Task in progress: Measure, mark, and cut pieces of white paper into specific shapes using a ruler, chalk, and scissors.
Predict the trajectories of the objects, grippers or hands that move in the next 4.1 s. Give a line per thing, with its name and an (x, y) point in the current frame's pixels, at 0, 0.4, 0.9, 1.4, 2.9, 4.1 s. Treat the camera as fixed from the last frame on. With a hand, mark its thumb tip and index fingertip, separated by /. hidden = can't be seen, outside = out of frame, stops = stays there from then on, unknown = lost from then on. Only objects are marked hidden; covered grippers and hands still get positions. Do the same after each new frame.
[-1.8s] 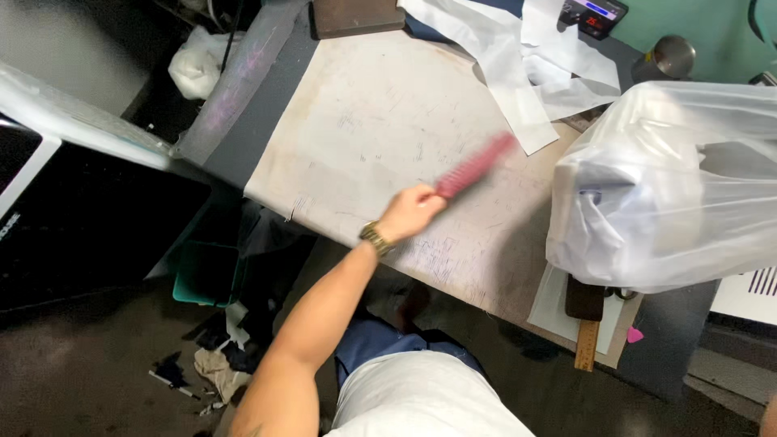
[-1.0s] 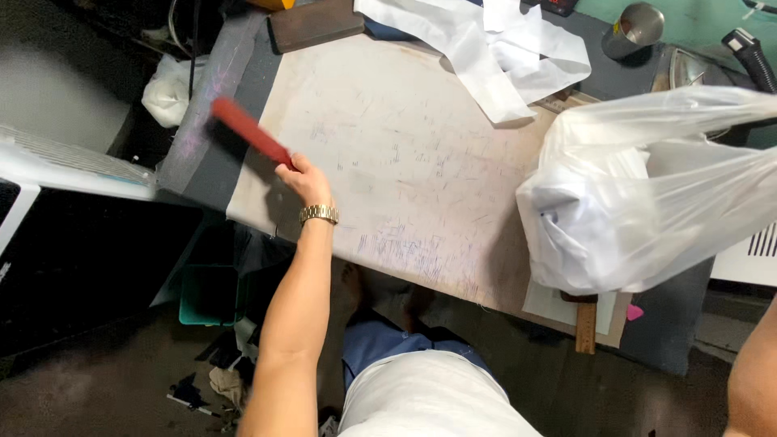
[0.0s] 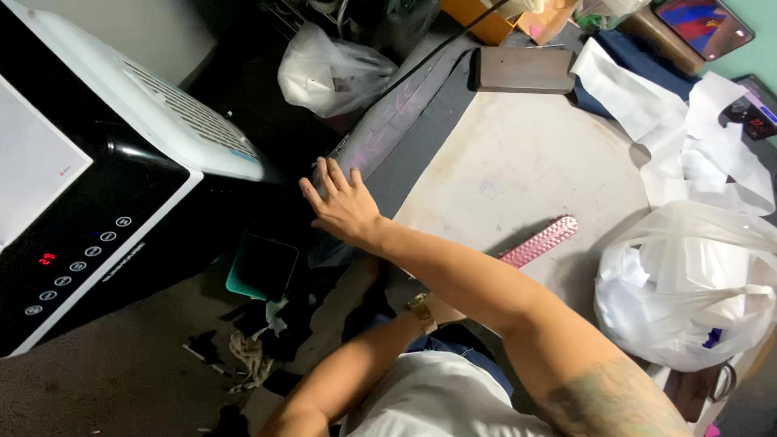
red hand brush: (534, 245) (398, 192) (378, 88) (360, 201) outside hidden
translucent curved ruler: (391, 107) (392, 98) (417, 78) (457, 46) outside hidden
dark brown weight block: (690, 391) (690, 391) (690, 391) (690, 391) (690, 391) (700, 370)
left hand: (448, 240)/(444, 248) (374, 247)/(369, 249) (368, 140)/(364, 150) (346, 250)/(345, 258) outside unknown
right hand: (316, 215)/(308, 182) (309, 161)/(299, 149) unknown

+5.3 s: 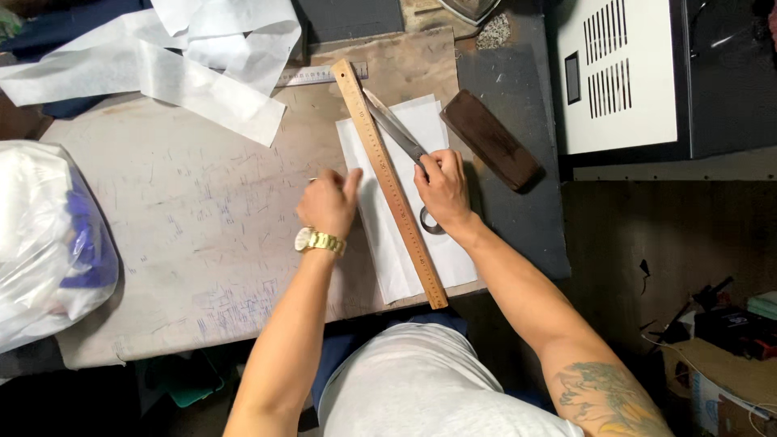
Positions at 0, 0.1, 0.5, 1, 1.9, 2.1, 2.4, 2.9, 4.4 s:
large tailor's scissors: (413, 149) (419, 144) (433, 135) (439, 129) (443, 134) stops
wooden ruler: (390, 185) (390, 185) (239, 210) (174, 215) (174, 215) (186, 223) (185, 221) (166, 276) (178, 235)
folded white paper sheet: (406, 209) (406, 209) (406, 209) (383, 223) (297, 213) stops
pink triangular chalk: (490, 244) (490, 244) (490, 244) (490, 244) (490, 244) (490, 244) (490, 244) hidden (352, 252)
left hand: (362, 174)/(345, 186) (398, 185)/(371, 193) (289, 208)/(267, 203) (349, 245)/(351, 237) (272, 282)/(268, 272) (193, 254)/(194, 248) (176, 223)/(153, 219) (186, 309)/(166, 308) (136, 302)/(140, 290)
right hand: (418, 165)/(422, 160) (421, 158)/(425, 153) (434, 146)/(438, 143) (439, 143)/(443, 140) (318, 211)/(307, 199) (306, 229)/(298, 218) (288, 254)/(288, 247) (462, 225)/(469, 215) (349, 247)/(352, 247)

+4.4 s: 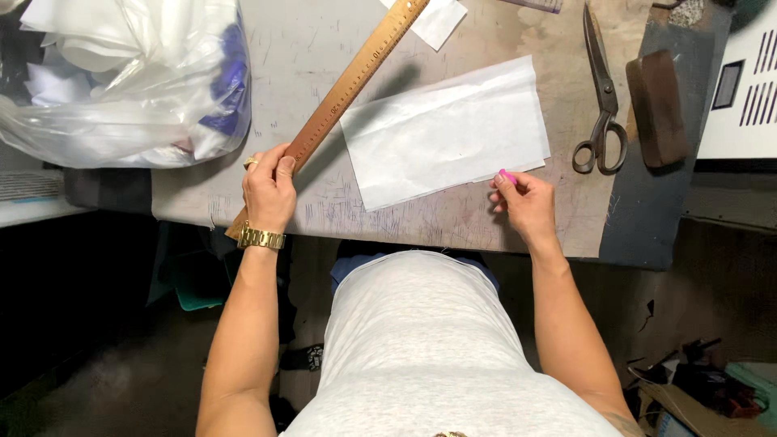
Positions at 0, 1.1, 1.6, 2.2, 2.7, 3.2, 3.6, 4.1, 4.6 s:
wooden ruler: (330, 109) (367, 114) (438, 108) (580, 101) (612, 107) (603, 113) (577, 116) (583, 111) (501, 127)
pink triangular chalk: (506, 177) (583, 192) (564, 145) (571, 112) (604, 104) (592, 115) (564, 126) (566, 127) (603, 106)
left hand: (288, 157)/(292, 147) (388, 173)/(380, 166) (440, 158)/(434, 150) (390, 169)/(383, 148) (412, 171)/(423, 147) (385, 193)/(394, 173) (362, 192)/(362, 175) (374, 143)/(370, 119) (503, 166)/(500, 164)
right hand: (497, 174)/(495, 177) (574, 198)/(568, 195) (557, 150)/(550, 153) (564, 112)/(558, 114) (597, 106)/(590, 112) (583, 117)/(576, 122) (556, 133)/(549, 134) (559, 132)/(550, 137) (593, 114)/(582, 119)

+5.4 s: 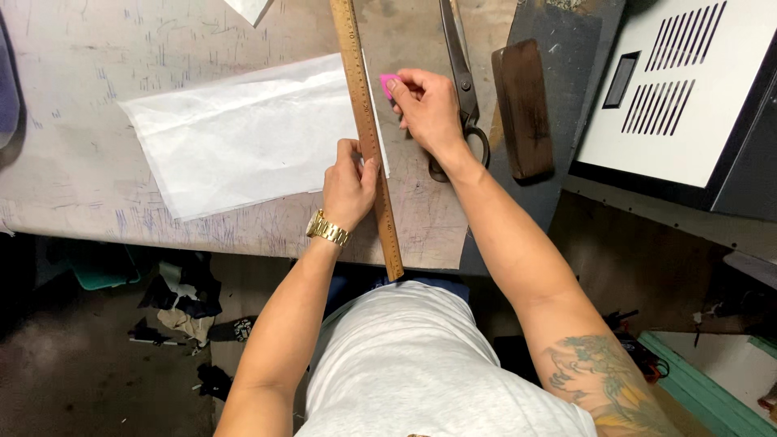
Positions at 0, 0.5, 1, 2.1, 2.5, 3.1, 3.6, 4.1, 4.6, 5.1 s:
large tailor's scissors: (466, 97) (466, 97) (466, 97) (465, 103) (436, 229) (401, 238) (394, 229) (393, 220) (390, 207) (385, 195)
wooden ruler: (367, 126) (367, 127) (366, 128) (232, 145) (227, 137) stops
pink triangular chalk: (388, 83) (369, 44) (366, 38) (433, 221) stops
left hand: (372, 161)/(362, 153) (372, 164)/(363, 157) (373, 162)/(364, 156) (257, 176)/(248, 160) (356, 126)/(355, 85) (354, 123)/(356, 81) (353, 123)/(355, 82) (352, 122)/(354, 81) (348, 120)/(352, 80) (346, 111)/(348, 74)
right hand: (388, 85)/(384, 83) (370, 42)/(373, 63) (365, 37)/(369, 58) (451, 163)/(463, 135) (431, 272)/(438, 275) (389, 275)/(392, 274) (376, 267)/(387, 271) (377, 261)/(388, 258) (371, 249)/(385, 242) (368, 236)/(384, 236)

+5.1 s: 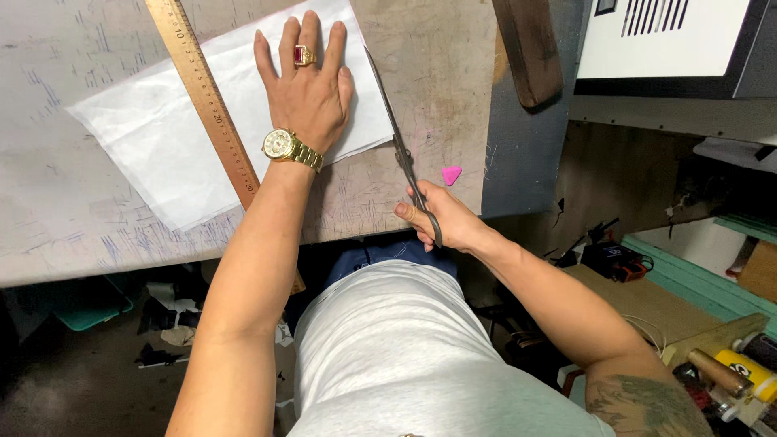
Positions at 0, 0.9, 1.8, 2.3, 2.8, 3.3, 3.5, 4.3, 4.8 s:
large tailor's scissors: (403, 158) (395, 128) (389, 115) (388, 110) (487, 83) (479, 59) (478, 64) stops
wooden ruler: (223, 134) (223, 134) (223, 134) (223, 134) (223, 134) (223, 134) (223, 134) (198, 123) (213, 131)
pink triangular chalk: (450, 175) (450, 175) (450, 175) (450, 175) (450, 175) (450, 175) (450, 175) (449, 186) (364, 170)
thin white paper trimmings: hidden hidden hidden hidden (390, 49) (303, 316) hidden hidden hidden
left hand: (343, 72)/(339, 26) (342, 70)/(338, 23) (341, 70)/(335, 20) (341, 69)/(335, 20) (405, 65)/(365, 48) (287, 320)/(285, 333) (238, 321)/(233, 315) (227, 220)/(208, 212) (156, 160)/(153, 143)
right hand: (395, 205)/(407, 202) (379, 175)/(390, 168) (371, 167)/(386, 161) (372, 160)/(390, 157) (462, 135)/(475, 133) (478, 119)/(495, 79) (489, 126)/(493, 95) (441, 192)/(443, 190) (358, 176)/(363, 176)

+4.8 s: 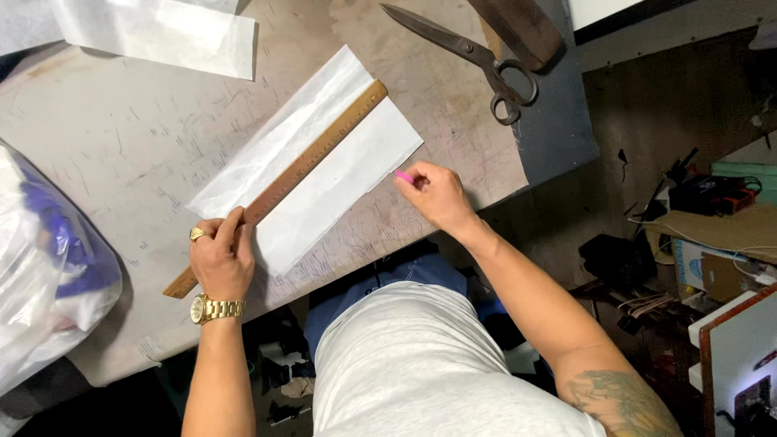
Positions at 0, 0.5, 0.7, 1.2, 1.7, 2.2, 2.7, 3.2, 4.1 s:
pink triangular chalk: (404, 177) (403, 171) (389, 174) (382, 181) (363, 166) (321, 180) (291, 194) (285, 196) (340, 199)
left hand: (246, 226)/(242, 213) (241, 224)/(237, 211) (238, 225)/(241, 213) (238, 221)/(238, 221) (230, 229)/(235, 218) stops
right hand: (401, 184)/(405, 183) (402, 180)/(400, 174) (389, 179)/(386, 176) (381, 185)/(380, 181) (364, 172)/(364, 166) (326, 184)/(326, 179) (296, 195)/(296, 191) (291, 200)/(292, 196) (344, 203)/(346, 202)

